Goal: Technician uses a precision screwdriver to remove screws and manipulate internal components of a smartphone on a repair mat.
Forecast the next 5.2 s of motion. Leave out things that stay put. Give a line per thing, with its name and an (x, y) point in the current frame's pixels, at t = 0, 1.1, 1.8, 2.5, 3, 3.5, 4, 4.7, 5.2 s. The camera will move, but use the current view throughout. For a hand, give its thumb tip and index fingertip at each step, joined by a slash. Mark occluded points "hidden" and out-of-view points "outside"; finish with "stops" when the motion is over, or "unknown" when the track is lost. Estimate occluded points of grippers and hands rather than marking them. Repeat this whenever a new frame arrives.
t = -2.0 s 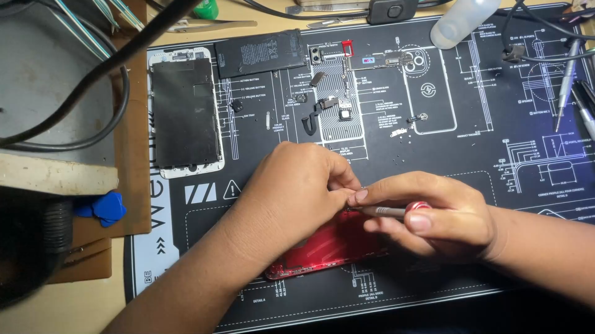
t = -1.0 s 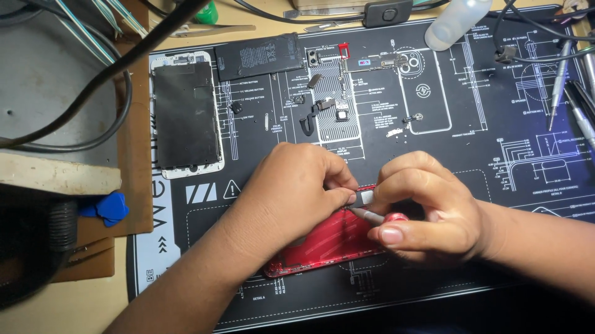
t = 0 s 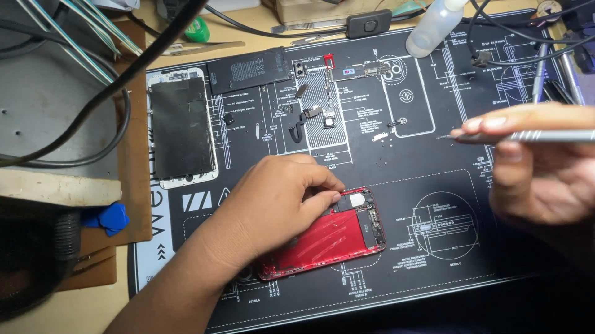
silver precision screwdriver with red cap: (530, 137) (536, 91) (529, 90) (525, 90) (522, 92) (526, 91) (523, 90) (517, 97) (514, 96)
left hand: (336, 194)/(341, 193) (295, 205)/(313, 202) stops
right hand: (508, 134)/(489, 127) (523, 90)/(539, 87) (514, 90)/(570, 57) (514, 91)/(547, 73) (520, 90)/(565, 59) (521, 91)/(534, 83) (510, 84)/(567, 52) (493, 86)/(563, 53) (496, 86)/(561, 55)

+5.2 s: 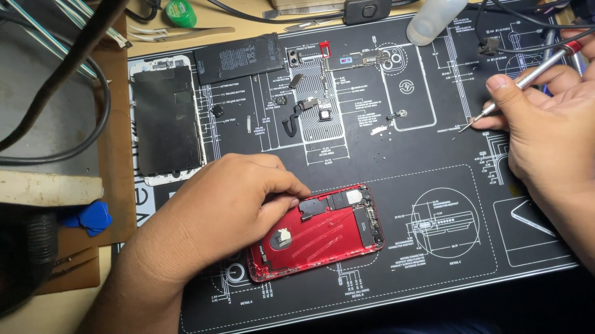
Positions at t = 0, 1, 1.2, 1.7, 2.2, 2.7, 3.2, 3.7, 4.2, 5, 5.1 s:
silver precision screwdriver with red cap: (521, 85) (522, 86) (527, 86) (493, 173) (369, 179) (358, 179) (352, 194) (348, 193) (356, 189) (359, 199) (358, 200)
red phone housing: (314, 233) (314, 233) (315, 233) (314, 233) (310, 234) (309, 234) (310, 234) (310, 235) (310, 234) (306, 241) (306, 242)
left hand: (291, 199)/(307, 199) (291, 200)/(306, 198) (291, 199)/(307, 199) (286, 204)/(306, 198) (285, 199)/(307, 199) (287, 201)/(308, 198) (288, 201)/(308, 198) (289, 202)/(309, 197) (289, 201)/(308, 198) (338, 213)/(348, 201) (336, 213)/(343, 206)
right hand: (502, 75)/(573, 41) (502, 75)/(574, 46) (506, 76)/(528, 78) (450, 186)/(582, 142) (339, 193)/(393, 166) (333, 193)/(375, 165) (345, 201)/(356, 197) (366, 212)/(352, 200) (350, 208)/(344, 199) (348, 218)/(349, 220) (353, 224)/(346, 217)

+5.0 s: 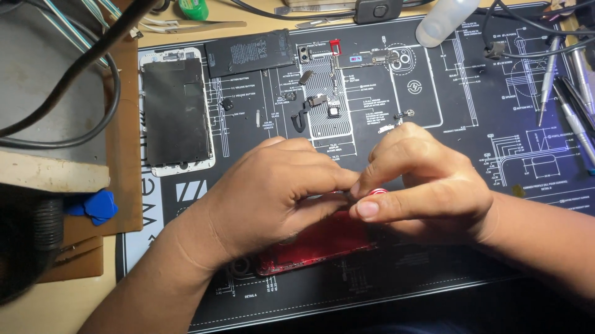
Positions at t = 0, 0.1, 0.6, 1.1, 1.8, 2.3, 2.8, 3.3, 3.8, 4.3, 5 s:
silver precision screwdriver with red cap: (372, 193) (372, 194) (372, 191) (374, 181) (456, 173) (564, 108) (542, 109) (523, 106) (522, 106) (531, 155) (432, 180)
red phone housing: (316, 235) (316, 236) (316, 237) (316, 235) (320, 228) (329, 218) (327, 217) stops
left hand: (349, 207)/(359, 196) (346, 208)/(354, 201) (357, 204)/(350, 192) (351, 200)/(368, 163) (333, 254)/(324, 179) (333, 255)/(342, 184) (334, 256)/(341, 181) (334, 256)/(341, 179) (334, 256)/(341, 180) (332, 261)/(351, 180) (333, 257)/(356, 187)
right hand: (360, 212)/(362, 213) (365, 218)/(359, 210) (384, 221)/(358, 203) (358, 205)/(364, 190) (428, 179)/(528, 164) (563, 100)/(567, 99) (532, 108)/outside (513, 97)/(581, 53) (511, 97)/(582, 54) (522, 168)/(517, 152) (407, 190)/(470, 167)

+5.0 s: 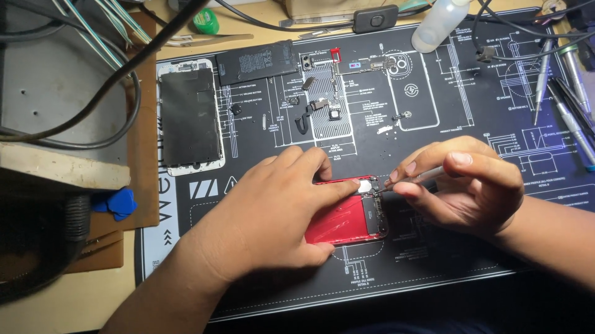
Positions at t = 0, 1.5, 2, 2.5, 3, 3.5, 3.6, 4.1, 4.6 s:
silver precision screwdriver with red cap: (423, 175) (406, 186) (403, 186) (409, 190) (408, 193) (404, 194) (405, 191) (479, 207) (417, 200)
left hand: (333, 251)/(355, 185) (333, 254)/(355, 185) (333, 253)/(354, 186) (332, 251)/(355, 185) (333, 251)/(356, 185) (335, 252)/(358, 190) (335, 252)/(360, 190) (333, 246)/(362, 185) (298, 257)/(295, 193)
right hand: (402, 186)/(455, 161) (393, 198)/(424, 180) (399, 198)/(423, 177) (394, 206)/(434, 187) (393, 209)/(429, 188) (401, 199)/(416, 192) (402, 197)/(417, 186) (444, 199)/(563, 172) (413, 194)/(424, 189)

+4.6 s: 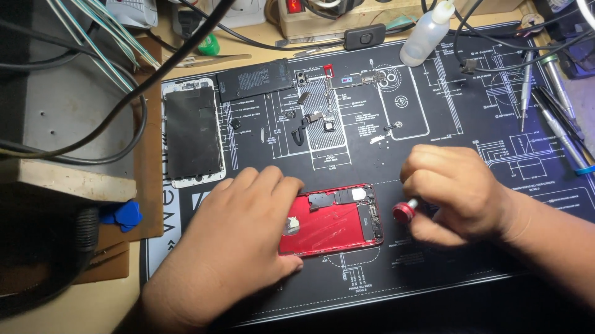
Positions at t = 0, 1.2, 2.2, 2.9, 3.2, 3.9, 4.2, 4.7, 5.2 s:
silver precision screwdriver with red cap: (408, 208) (396, 236) (400, 218) (413, 208) (433, 110) (369, 82) (367, 82) (365, 79) (371, 70)
red phone housing: (321, 222) (352, 228) (357, 222) (360, 227) stops
phone logic board with blue sticker: (354, 79) (354, 79) (354, 79) (354, 79) (354, 79) (354, 79) (354, 79) (335, 92) (336, 91)
left hand: (298, 267)/(293, 204) (330, 294)/(332, 199) (296, 211)/(295, 204) (298, 210)/(291, 210) (288, 197)/(292, 191) (291, 200)/(288, 191) (290, 200)/(288, 189) stops
right hand: (405, 203)/(415, 198) (378, 251)/(405, 219) (386, 251)/(402, 208) (399, 254)/(416, 196) (410, 119)/(408, 103) (367, 87)/(363, 76) (372, 91)/(366, 76) (363, 89)/(356, 78) (366, 83)/(374, 73)

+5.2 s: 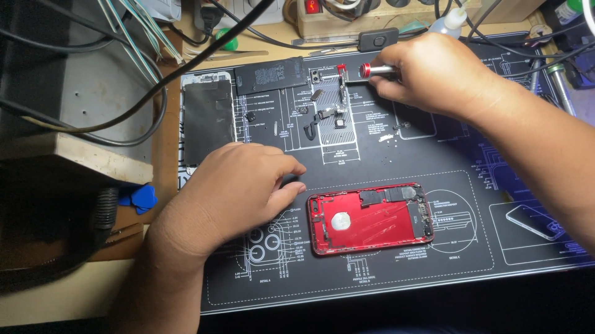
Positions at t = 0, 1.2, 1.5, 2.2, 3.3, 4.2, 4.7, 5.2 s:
silver precision screwdriver with red cap: (383, 70) (368, 210) (368, 209) (425, 155) (399, 187) (382, 212) (383, 197) (404, 166)
phone logic board with blue sticker: (356, 82) (342, 201) (344, 200) (355, 198) (356, 197) (356, 199) (360, 185) (363, 195)
left hand: (301, 186)/(299, 175) (316, 201)/(313, 186) (332, 207)/(327, 194) (337, 208)/(319, 203) (340, 215)/(318, 215) (322, 197)/(318, 203) (331, 187)/(337, 172) (335, 188)/(349, 172)
right hand: (378, 82)/(386, 73) (362, 215)/(359, 193) (365, 217)/(357, 193) (406, 170)/(406, 167) (397, 199)/(379, 188) (380, 245)/(385, 202) (363, 250)/(398, 196) (377, 199)/(373, 201)

